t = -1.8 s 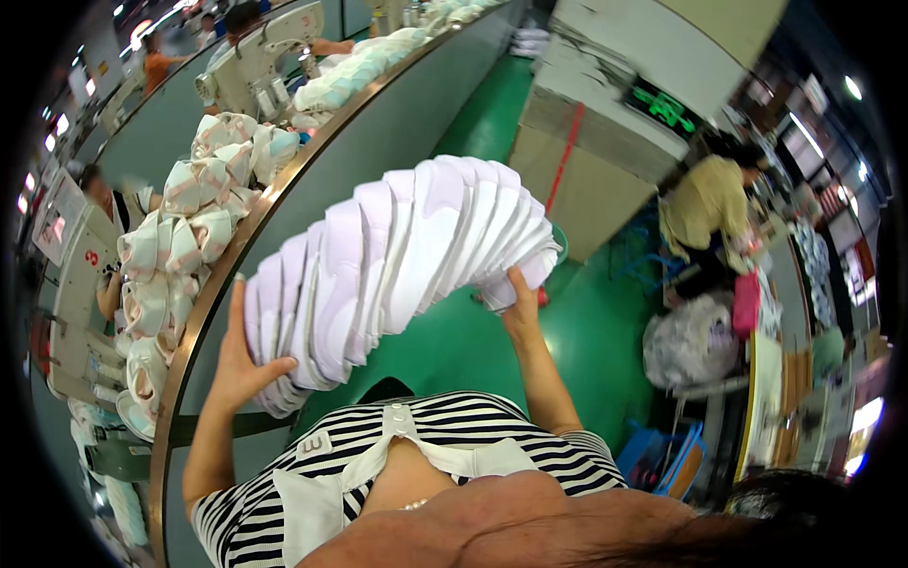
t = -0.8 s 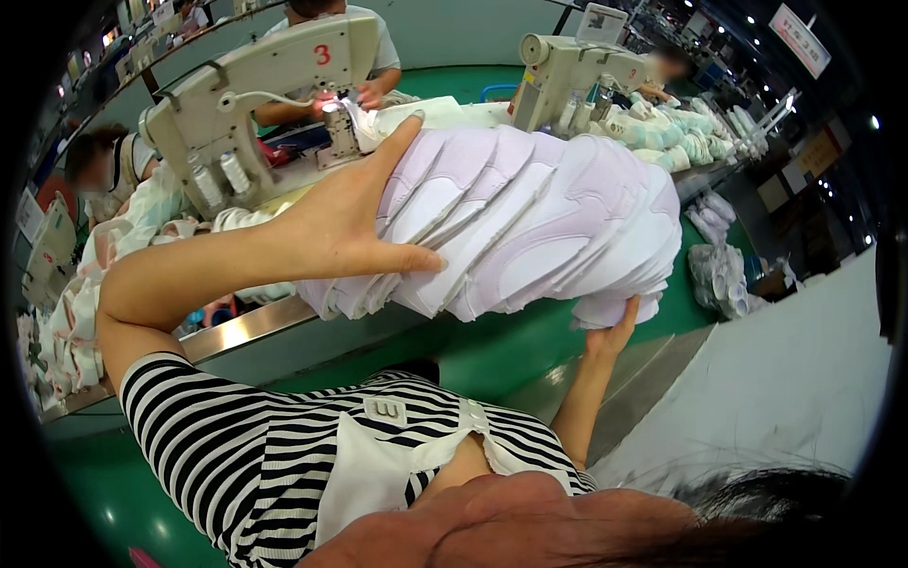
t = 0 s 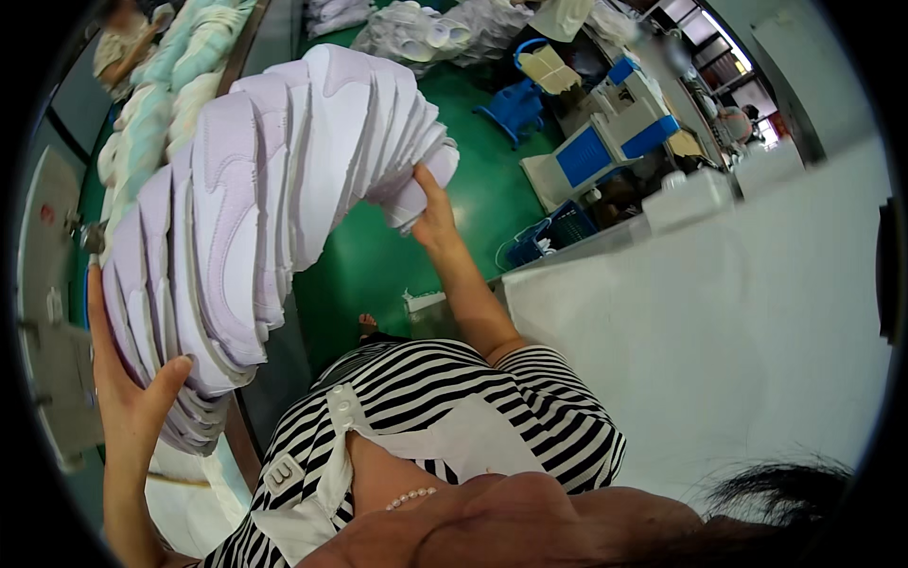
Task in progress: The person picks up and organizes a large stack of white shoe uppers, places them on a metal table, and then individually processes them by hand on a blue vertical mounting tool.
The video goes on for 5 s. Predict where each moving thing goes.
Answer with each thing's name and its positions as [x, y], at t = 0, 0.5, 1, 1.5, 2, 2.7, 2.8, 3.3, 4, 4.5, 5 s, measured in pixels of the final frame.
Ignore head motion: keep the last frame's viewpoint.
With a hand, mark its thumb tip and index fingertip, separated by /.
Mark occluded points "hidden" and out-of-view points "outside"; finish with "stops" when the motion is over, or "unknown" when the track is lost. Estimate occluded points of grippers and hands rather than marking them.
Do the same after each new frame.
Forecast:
large stack of white and lilac shoe uppers: [263, 192] [395, 98] [544, 69] [613, 39] [661, 29] [688, 41] [690, 44] [681, 60] [659, 67] [660, 48] [660, 48]
left hand: [182, 360]/[105, 255] [347, 70]/[321, 16] [491, 28]/[485, 4] [564, 9]/outside [625, 14]/[633, 8] [655, 20]/[663, 17] [656, 19]/[663, 18] [653, 19]/[659, 25] [642, 36]/[638, 40] [659, 39]/[664, 41] [673, 62]/[680, 60]
right hand: [427, 166]/[415, 151] [526, 83]/[516, 82] [613, 99]/[616, 107] [670, 74]/[678, 85] [713, 82]/[720, 97] [729, 85]/[732, 98] [726, 83]/[731, 96] [702, 66]/[705, 78] [666, 68]/[665, 80] [673, 80]/[669, 87] [671, 77]/[669, 81]

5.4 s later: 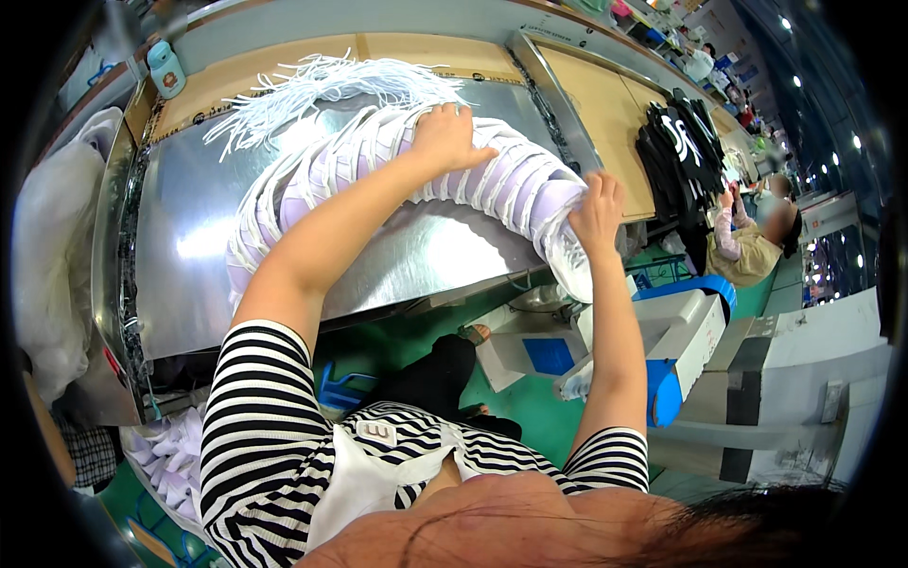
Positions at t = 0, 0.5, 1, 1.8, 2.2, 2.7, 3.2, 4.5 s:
large stack of white and lilac shoe uppers: [369, 149] [350, 143] [343, 179] stops
medium stack of white and lilac shoe uppers: hidden hidden [544, 310] [567, 452] [498, 453] [493, 449] [495, 442] [499, 429]
left hand: [489, 154]/[461, 118] [481, 137]/[467, 119] [553, 212]/[548, 194] [577, 359]/[574, 349] [510, 442]/[507, 437] [516, 410]/[518, 411] [547, 316]/[559, 293] [500, 286]/[527, 271]
right hand: [580, 202]/[582, 175] [545, 206]/[552, 172] [560, 312]/[596, 268] [584, 444]/[599, 410] [512, 452]/[523, 433] [487, 462]/[495, 452] [515, 476]/[523, 469] [517, 430]/[530, 425]

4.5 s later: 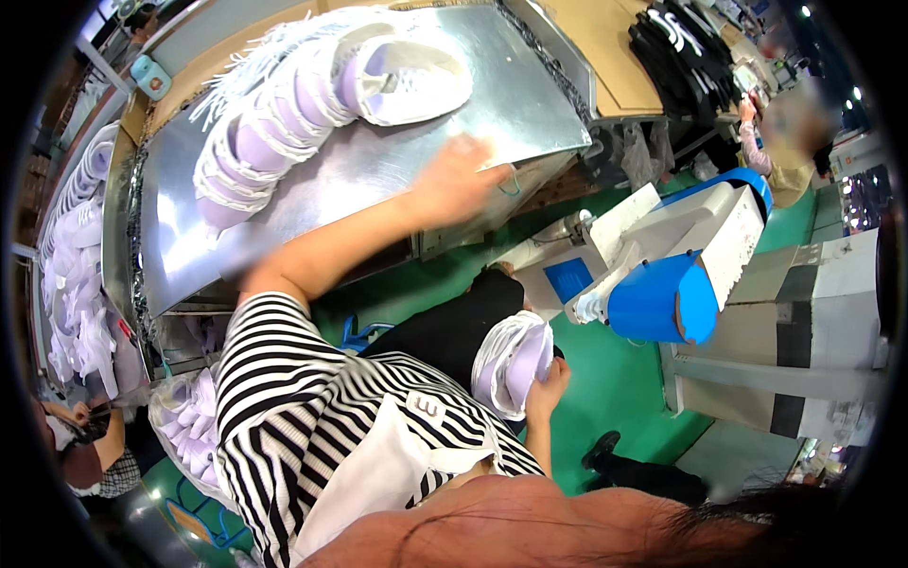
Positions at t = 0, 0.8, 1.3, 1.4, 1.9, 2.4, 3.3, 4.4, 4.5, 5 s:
medium stack of white and lilac shoe uppers: [511, 364] [525, 390] [525, 390] [525, 390] [525, 390] [525, 390] [525, 390] [525, 390] [525, 390] [520, 375]
small bunch of white and lilac shoe uppers: hidden [566, 362] [510, 250] [513, 268] [508, 265] [549, 286] [524, 280] [546, 283] [549, 282] [533, 250]
left hand: [472, 189]/[499, 165] [432, 458]/[478, 429] [519, 271]/[527, 253] [523, 272]/[534, 266] [525, 251]/[522, 250] [567, 288]/[564, 290] [549, 226]/[547, 234] [573, 265]/[573, 268] [574, 264]/[576, 270] [564, 276]/[566, 250]
right hand: [534, 364]/[550, 357] [608, 363]/[649, 346] [533, 277]/[567, 250] [547, 271]/[557, 258] [538, 296]/[555, 287] [573, 310]/[569, 314] [567, 314]/[566, 312] [585, 301]/[584, 309] [590, 297]/[588, 304] [524, 357]/[546, 340]

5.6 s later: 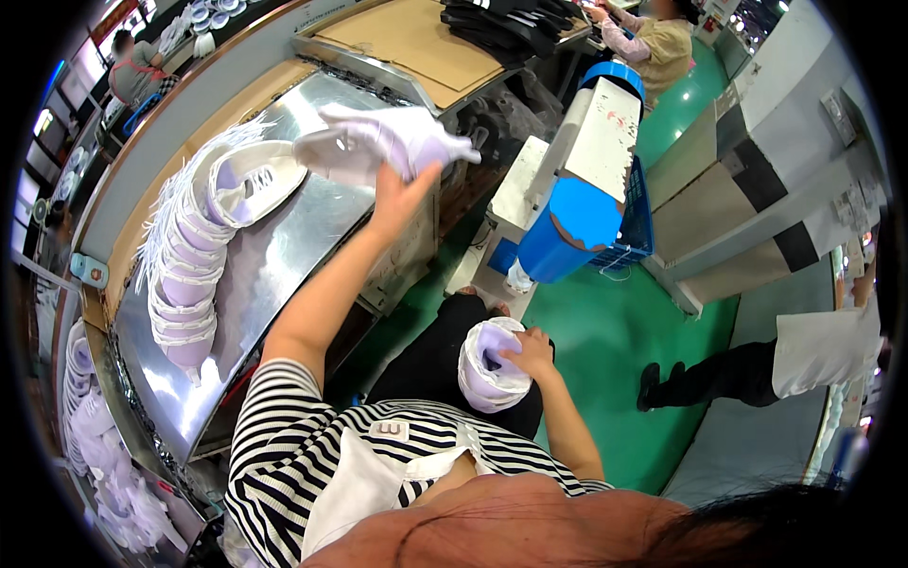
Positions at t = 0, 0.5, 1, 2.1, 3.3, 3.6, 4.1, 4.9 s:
medium stack of white and lilac shoe uppers: [495, 364] [494, 376] [494, 389] [494, 389] [494, 389] [494, 389] [494, 389] [481, 382]
small bunch of white and lilac shoe uppers: [386, 145] [417, 147] stops
small bunch of white and lilac shoe uppers: hidden [487, 363] [454, 300] [489, 300] [480, 318] [452, 313] [467, 263] [421, 287]
left hand: [435, 165]/[426, 146] [438, 200]/[435, 191] [473, 302]/[482, 297] [499, 272]/[501, 272] [466, 322]/[472, 311] [479, 319]/[481, 305] [503, 262]/[502, 260] [431, 330]/[427, 284]
right hand: [504, 355]/[515, 339] [530, 339]/[545, 323] [496, 312]/[518, 290] [521, 283]/[519, 287] [565, 330]/[560, 325] [508, 308]/[510, 302] [529, 276]/[529, 278] [496, 369]/[504, 347]

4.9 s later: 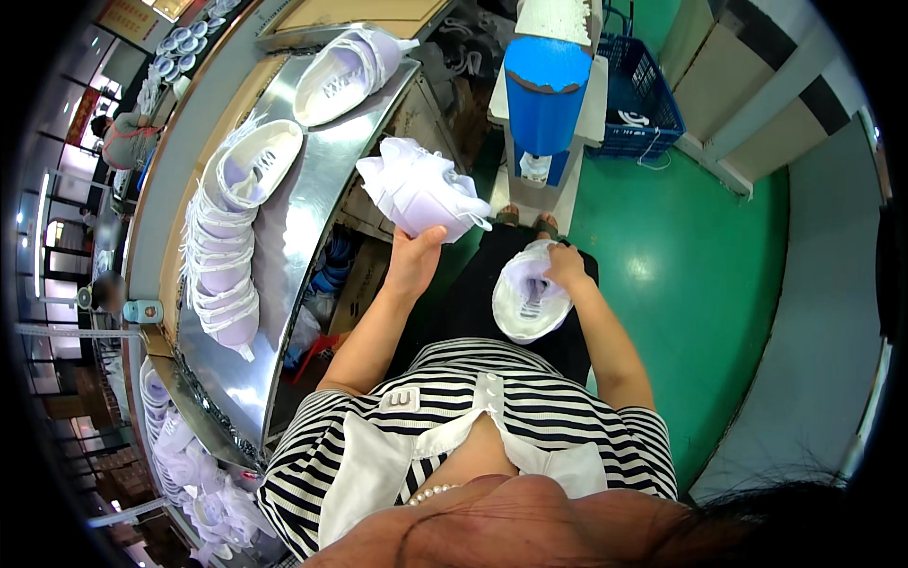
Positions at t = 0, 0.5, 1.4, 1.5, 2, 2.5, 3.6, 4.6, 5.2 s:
small bunch of white and lilac shoe uppers: [421, 190] [271, 155] [336, 77] stops
small bunch of white and lilac shoe uppers: hidden hidden [525, 217] [513, 236] [462, 222] [480, 165] [493, 179] [471, 158] [404, 163]
white and lilac shoe upper: hidden hidden hidden hidden [544, 231] [520, 233] [573, 240] [529, 221] [526, 235]
left hand: [442, 230]/[432, 190] [348, 118]/[323, 109] [529, 211]/[549, 201] [531, 225]/[542, 210] [475, 203]/[487, 203] [507, 183]/[514, 178] [501, 162]/[508, 162] [514, 173]/[513, 166] [448, 149]/[449, 143]
right hand: [547, 276]/[551, 252] [548, 272]/[556, 246] [552, 255]/[607, 224] [570, 250]/[627, 211] [579, 205]/[583, 199] [533, 186]/[533, 187] [644, 204]/[630, 210] [544, 173]/[546, 179] [569, 183]/[563, 185]

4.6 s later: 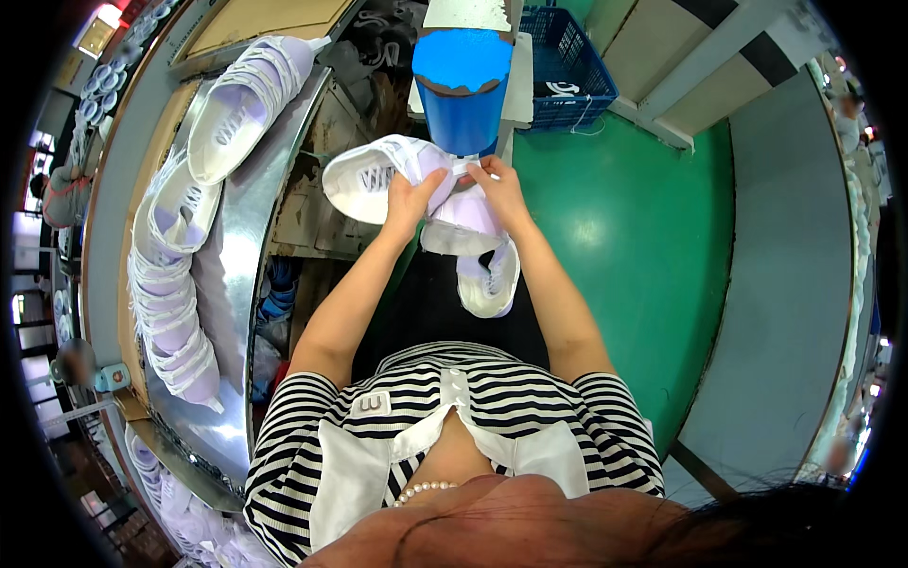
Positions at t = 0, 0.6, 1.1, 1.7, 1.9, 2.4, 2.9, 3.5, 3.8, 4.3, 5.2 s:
medium stack of white and lilac shoe uppers: [488, 280] [488, 280] [488, 280] [488, 280] [488, 280] [492, 279] [501, 265] [473, 236] [461, 238] [447, 220] [473, 216]
small bunch of white and lilac shoe uppers: [387, 177] [313, 206] [196, 154] [219, 142] stops
white and lilac shoe upper: [463, 222] [462, 235] [441, 235] [402, 189] [410, 170] [424, 199] [214, 208] [223, 187] stops
left hand: [440, 174]/[438, 166] [366, 164]/[366, 155] [256, 87]/[247, 88] [443, 179]/[450, 181] [440, 153]/[448, 157] [434, 166]/[441, 161] [236, 143]/[240, 146] [450, 235]/[475, 235] [471, 215]/[488, 213] [447, 197]/[457, 195] [405, 221]/[413, 225]
right hand: [472, 168]/[474, 173] [499, 173]/[494, 175] [478, 208]/[481, 203] [469, 175]/[473, 178] [474, 156]/[477, 162] [482, 243]/[483, 220] [512, 228]/[517, 207] [507, 214]/[557, 182] [514, 217]/[530, 192] [468, 198]/[477, 189] [504, 178]/[505, 180]

